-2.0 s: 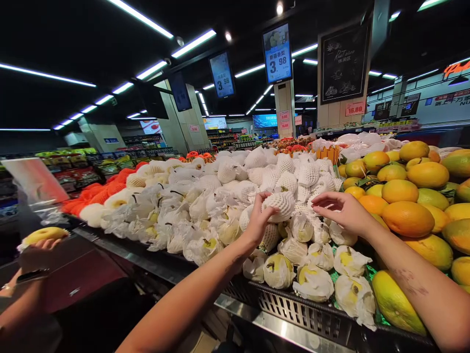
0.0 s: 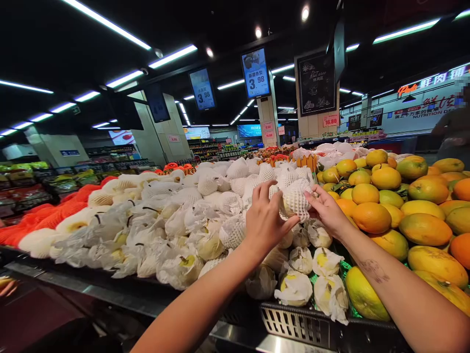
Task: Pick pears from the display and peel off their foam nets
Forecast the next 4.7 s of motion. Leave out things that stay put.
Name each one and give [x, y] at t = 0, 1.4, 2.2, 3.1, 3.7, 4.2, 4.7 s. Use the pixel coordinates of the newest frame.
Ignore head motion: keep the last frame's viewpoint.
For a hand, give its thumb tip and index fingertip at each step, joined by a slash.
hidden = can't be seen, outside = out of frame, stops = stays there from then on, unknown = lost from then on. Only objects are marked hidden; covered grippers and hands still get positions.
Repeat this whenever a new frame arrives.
pear wrapped in white paper: [292, 201] [257, 244] [254, 248] stops
white foam net: [297, 199] [306, 192] [306, 193] hidden hidden hidden hidden
left hand: [293, 214]/[283, 197] [261, 261]/[262, 237] [232, 222]/[229, 223] unknown
right hand: [304, 193]/[309, 196] [313, 187]/[319, 188] [312, 188]/[318, 189] [297, 202]/[300, 198] [306, 194]/[308, 194] [307, 194]/[309, 198] [304, 198]/[305, 202]

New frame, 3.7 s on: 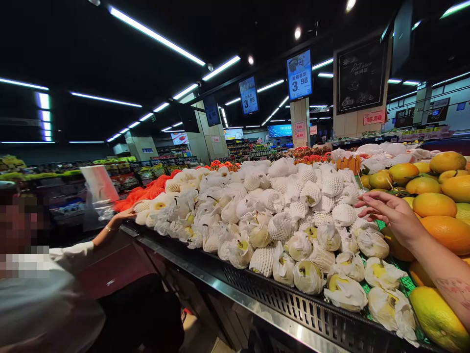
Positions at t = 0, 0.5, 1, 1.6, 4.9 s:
pear wrapped in white paper: [280, 227] [280, 227] [281, 218] [328, 220] [384, 197]
white foam net: [280, 227] [280, 227] [281, 218] [332, 219] hidden
right hand: [365, 199]/[360, 199] [365, 199]/[361, 203] [361, 203]/[356, 207] [353, 226]/[352, 223] [373, 202]/[383, 194]

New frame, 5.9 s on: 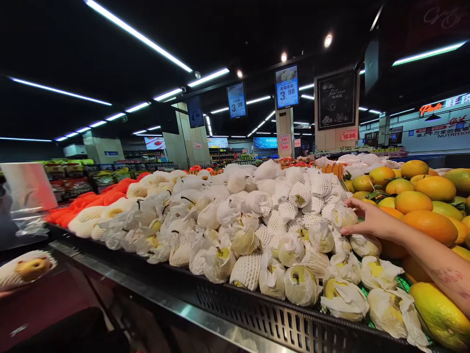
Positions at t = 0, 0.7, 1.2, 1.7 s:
right hand: [341, 230]/[342, 209] [342, 220]/[342, 209] [343, 221]/[341, 202] [340, 218]/[338, 200]

